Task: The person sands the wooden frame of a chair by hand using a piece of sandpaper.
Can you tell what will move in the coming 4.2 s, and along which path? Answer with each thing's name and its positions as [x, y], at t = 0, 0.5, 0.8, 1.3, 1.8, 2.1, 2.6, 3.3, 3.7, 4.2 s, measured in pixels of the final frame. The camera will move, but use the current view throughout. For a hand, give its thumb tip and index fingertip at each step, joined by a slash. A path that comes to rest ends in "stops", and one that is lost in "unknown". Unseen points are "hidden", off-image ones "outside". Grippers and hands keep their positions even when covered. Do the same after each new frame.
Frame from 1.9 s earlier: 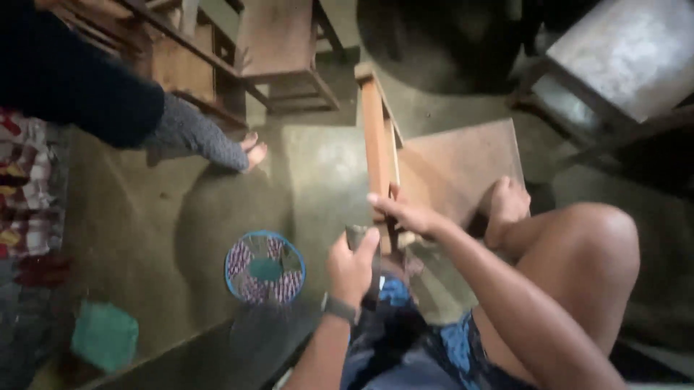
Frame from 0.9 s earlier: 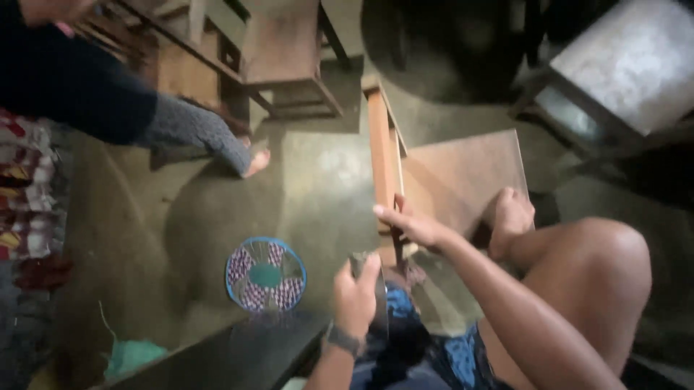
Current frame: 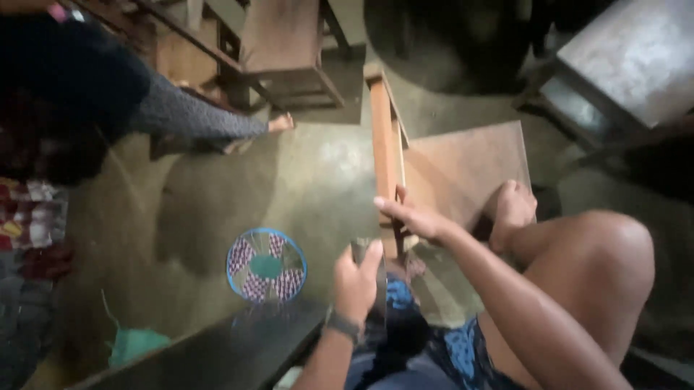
dark folded piece of sandpaper: [369, 263] [371, 262] [370, 262] [376, 250] [369, 253] [370, 252] [370, 244] [365, 256] [363, 256] [367, 249]
left hand: [376, 244]/[376, 239] [381, 244]/[381, 242] [382, 250]/[381, 252] [394, 240]/[382, 244] [388, 250]/[368, 252] [390, 248]/[372, 243] [392, 241]/[372, 236] [384, 253]/[370, 254] [383, 251]/[368, 256] [387, 246]/[368, 250]

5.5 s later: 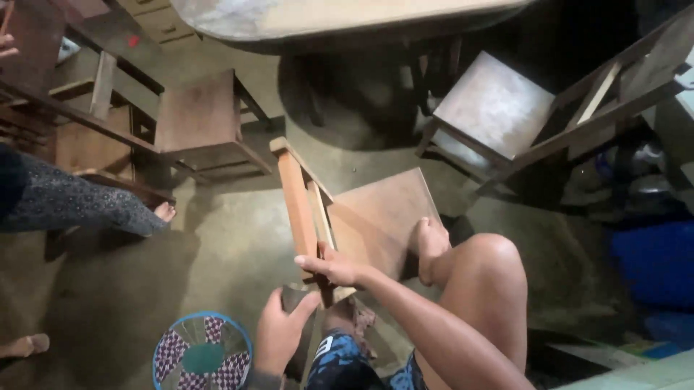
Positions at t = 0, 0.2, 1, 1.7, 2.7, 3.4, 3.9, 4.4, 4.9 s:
dark folded piece of sandpaper: [295, 302] [291, 304] [294, 304] [283, 315] [290, 310] [291, 310] [299, 308] [294, 303] [296, 316]
left hand: [317, 294]/[305, 300] [314, 298]/[301, 302] [315, 296]/[302, 301] [303, 306]/[292, 311] [317, 302]/[293, 309] [315, 306]/[296, 310] [322, 301]/[303, 304] [318, 291]/[296, 294] [315, 301]/[300, 310]
right hand: [296, 259]/[307, 253] [297, 258]/[306, 247] [296, 260]/[308, 250] [296, 257]/[305, 248] [293, 261]/[316, 240] [297, 262]/[303, 254] [299, 263]/[305, 256] [296, 261]/[317, 240] [294, 260]/[317, 241]

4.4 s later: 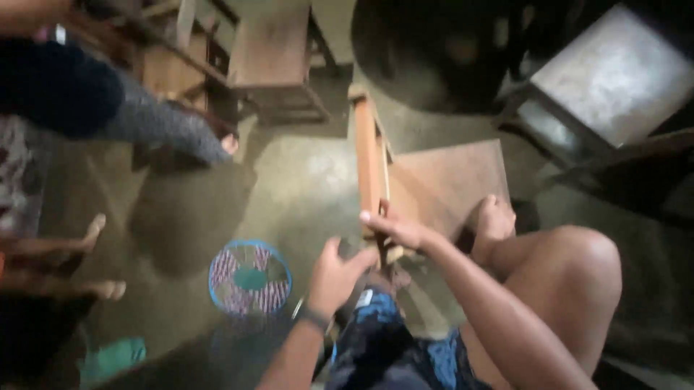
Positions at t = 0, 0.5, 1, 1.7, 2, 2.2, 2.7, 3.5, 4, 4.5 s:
dark folded piece of sandpaper: [354, 255] [354, 268] [353, 264] [352, 264] [353, 263] [351, 279] [357, 262] stops
left hand: [381, 249]/[355, 247] [377, 258]/[358, 263] [361, 243]/[365, 252] [358, 243]/[361, 239] [364, 237]/[363, 247] [360, 261]/[367, 261] [369, 245]/[370, 253] [377, 253]/[352, 243] stops
right hand: [360, 215]/[381, 197] [359, 213]/[380, 198] [362, 215]/[364, 217] [364, 214]/[369, 214] [356, 214]/[380, 199] [363, 215]/[372, 204] [362, 211]/[369, 213] [363, 217]/[380, 198] [362, 214]/[375, 197] [363, 216]/[382, 198]

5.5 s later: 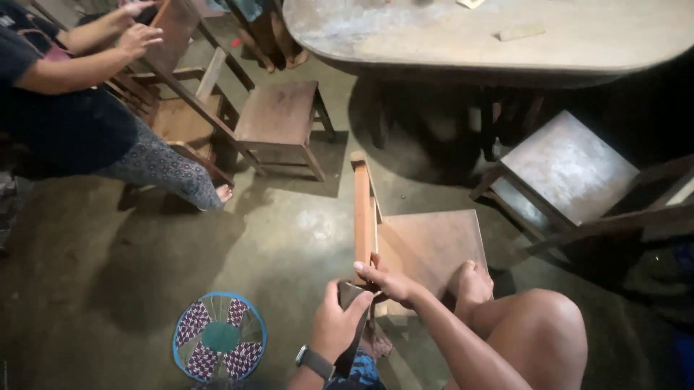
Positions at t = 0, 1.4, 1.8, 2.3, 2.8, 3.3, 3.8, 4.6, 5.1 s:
dark folded piece of sandpaper: [351, 301] [350, 299] [349, 305] [348, 300] [352, 302] [344, 310] [348, 299] [286, 353] [303, 349]
left hand: [367, 294]/[349, 285] [366, 290]/[352, 289] [365, 300]/[350, 296] [368, 295]/[348, 298] [371, 297]/[352, 296] [362, 311]/[340, 298] [368, 294]/[340, 283] [287, 316]/[290, 315] [306, 336]/[316, 312]
right hand: [355, 266]/[363, 256] [354, 266]/[363, 256] [357, 266]/[368, 253] [355, 264]/[357, 270] [355, 265]/[362, 272] [357, 266]/[361, 270] [351, 264]/[367, 252] [362, 261]/[360, 254] [342, 315]/[364, 245]

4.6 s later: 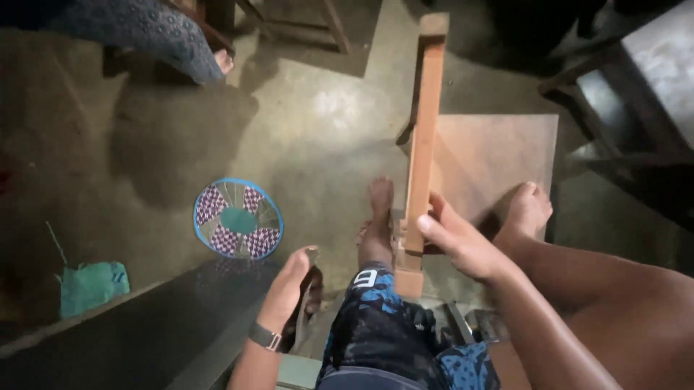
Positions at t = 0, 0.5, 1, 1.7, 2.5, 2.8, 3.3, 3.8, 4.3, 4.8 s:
dark folded piece of sandpaper: [305, 295] [326, 308] [401, 307] [398, 305] [392, 288] [392, 287] [380, 295] [401, 305] [395, 313] [373, 295]
left hand: [305, 258]/[309, 244] [331, 298]/[342, 256] [407, 324]/[391, 270] [416, 343]/[407, 287] [395, 319]/[411, 262] [401, 321]/[412, 263] [380, 336]/[396, 278] [406, 333]/[413, 295] [387, 337]/[410, 305] [373, 318]/[386, 291]
right hand: [419, 219]/[410, 192] [383, 293]/[420, 185] [419, 228]/[431, 183] stops

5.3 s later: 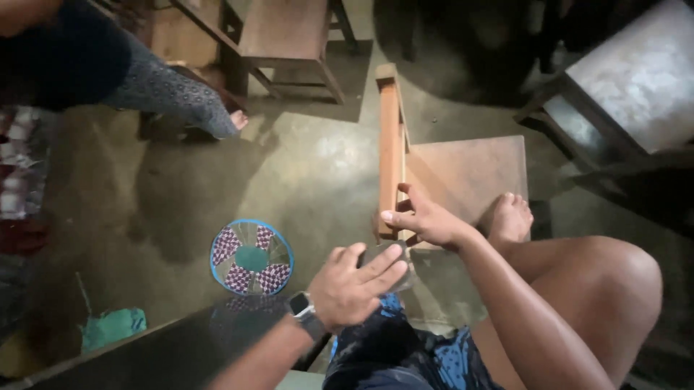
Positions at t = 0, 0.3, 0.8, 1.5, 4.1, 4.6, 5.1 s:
dark folded piece of sandpaper: [385, 266] [389, 270] [363, 271] [362, 274] [374, 299] [363, 283] [366, 275]
left hand: [379, 294]/[403, 265] [377, 302]/[408, 270] [355, 295]/[380, 271] [352, 305]/[378, 277] [372, 296]/[377, 288] [374, 286]/[358, 259] [387, 259]/[373, 247]
right hand: [384, 215]/[396, 186] [382, 216]/[395, 187] [383, 212]/[399, 182] [384, 212]/[398, 181] [425, 257]/[426, 227] [405, 231]/[399, 228] [390, 235]/[401, 216]

